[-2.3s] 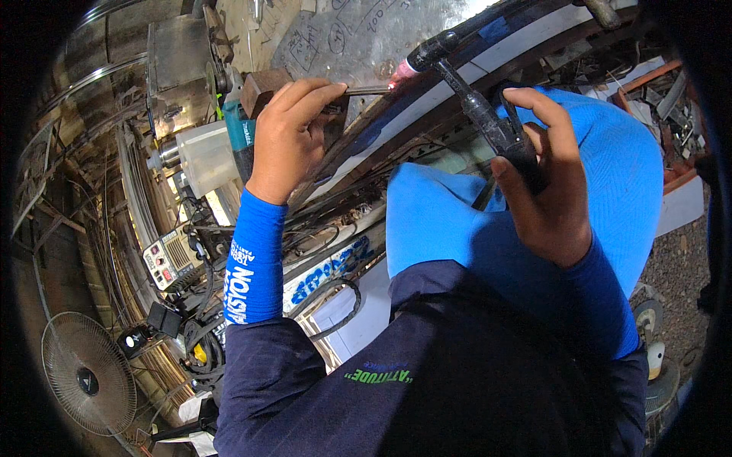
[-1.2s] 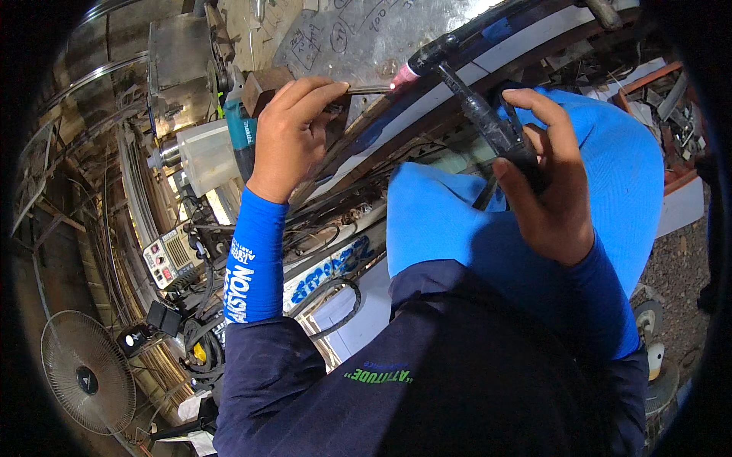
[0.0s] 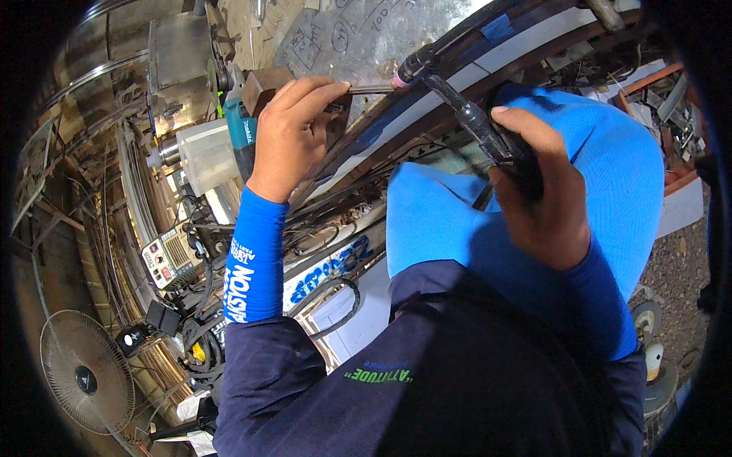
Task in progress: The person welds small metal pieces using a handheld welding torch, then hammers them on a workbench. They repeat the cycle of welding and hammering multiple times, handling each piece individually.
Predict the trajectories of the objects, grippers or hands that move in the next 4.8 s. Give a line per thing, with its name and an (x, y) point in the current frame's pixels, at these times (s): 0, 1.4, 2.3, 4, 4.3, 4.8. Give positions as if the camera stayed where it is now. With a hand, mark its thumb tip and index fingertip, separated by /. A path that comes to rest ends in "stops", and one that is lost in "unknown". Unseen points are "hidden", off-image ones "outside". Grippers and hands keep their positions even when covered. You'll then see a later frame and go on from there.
right hand: (503, 163)/(513, 98) (475, 187)/(511, 127) (485, 177)/(516, 115) (485, 180)/(509, 120) (483, 176)/(514, 112) (486, 176)/(514, 113)

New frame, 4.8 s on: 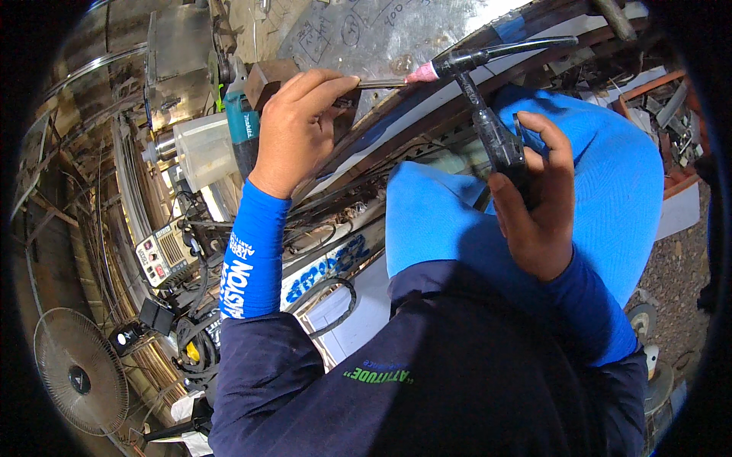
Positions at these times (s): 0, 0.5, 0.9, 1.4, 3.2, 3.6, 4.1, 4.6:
right hand: (495, 177)/(524, 115) (496, 176)/(523, 114) (494, 176)/(529, 115) (497, 180)/(528, 117) (492, 192)/(517, 130) (492, 183)/(524, 125) stops

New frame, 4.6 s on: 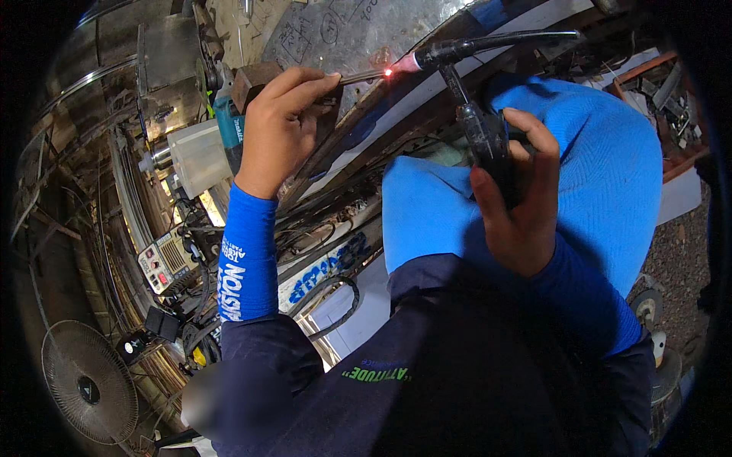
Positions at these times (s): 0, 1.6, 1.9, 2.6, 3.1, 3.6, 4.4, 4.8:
black welding torch with pink nozzle: (468, 112) (471, 110) (470, 106) (473, 105) (470, 109) (493, 96) (529, 71) (559, 66)
metal rod piece with small bracket: (355, 78) (355, 81) (355, 78) (355, 77) (356, 77) (356, 75) (356, 84) (361, 47)
left hand: (314, 107)/(336, 79) (324, 89)/(338, 76) (322, 89)/(338, 74) (319, 89)/(338, 71) (319, 89)/(338, 70) (320, 88)/(337, 70) (337, 89)/(322, 68) (340, 56)/(328, 39)
right hand: (479, 171)/(508, 111) (485, 171)/(512, 104) (485, 170)/(515, 101) (487, 166)/(517, 103) (487, 171)/(514, 108) (496, 158)/(532, 101) (528, 128)/(557, 78) (549, 124)/(581, 82)

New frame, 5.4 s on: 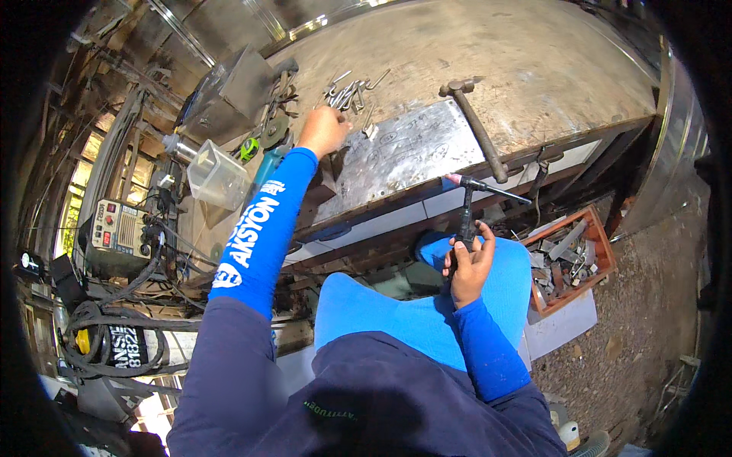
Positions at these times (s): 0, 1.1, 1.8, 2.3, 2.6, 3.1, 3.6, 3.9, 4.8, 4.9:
metal rod piece with small bracket: (369, 128) (385, 276) (377, 339) (384, 342) (381, 340) (379, 335) (369, 349) (370, 344) (364, 347) (364, 347)
left hand: (351, 125)/(341, 121) (399, 296)/(402, 265) (381, 356)/(389, 320) (389, 359)/(393, 335) (389, 355)/(391, 333) (382, 345)/(391, 331) (373, 354)/(383, 348) (365, 343)/(385, 340) stops
right hand: (457, 242)/(477, 222) (543, 326)/(529, 326) (383, 337)/(376, 325) (387, 339)/(386, 332) (382, 338)/(384, 334) (384, 330)/(385, 325) (380, 338)/(372, 328) (381, 341)/(374, 334) (372, 345)/(368, 338) (371, 347)/(368, 339)

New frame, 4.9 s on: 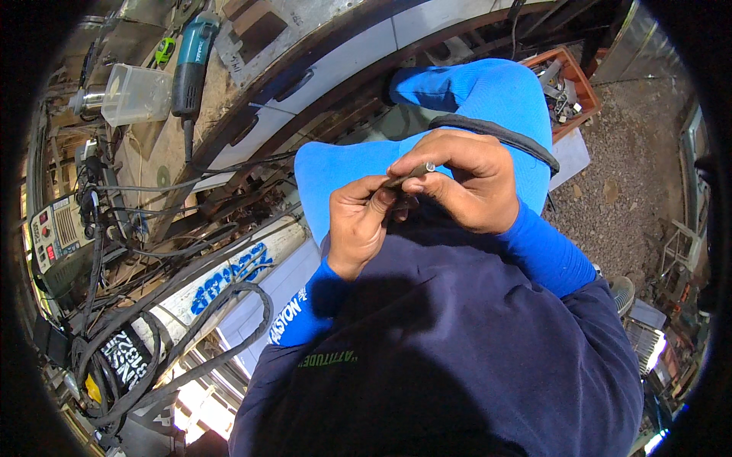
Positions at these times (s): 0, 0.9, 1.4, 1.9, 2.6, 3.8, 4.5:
black welding torch with pink nozzle: hidden hidden hidden hidden hidden (547, 148) outside
metal rod piece with small bracket: (403, 179) (406, 227) (405, 226) (397, 204) (399, 167) (326, 10) (344, 8)
left hand: (386, 192)/(404, 180) (388, 203)/(409, 204) (385, 201)/(407, 201) (374, 195)/(400, 187) (398, 177)/(399, 157) (316, 15)/(311, 5) (320, 17)/(333, 1)
right hand: (409, 181)/(401, 169) (398, 241)/(392, 220) (400, 247)/(392, 220) (392, 191)/(393, 201) (424, 144)/(410, 156) (551, 138)/(560, 145) (437, 21)/outside

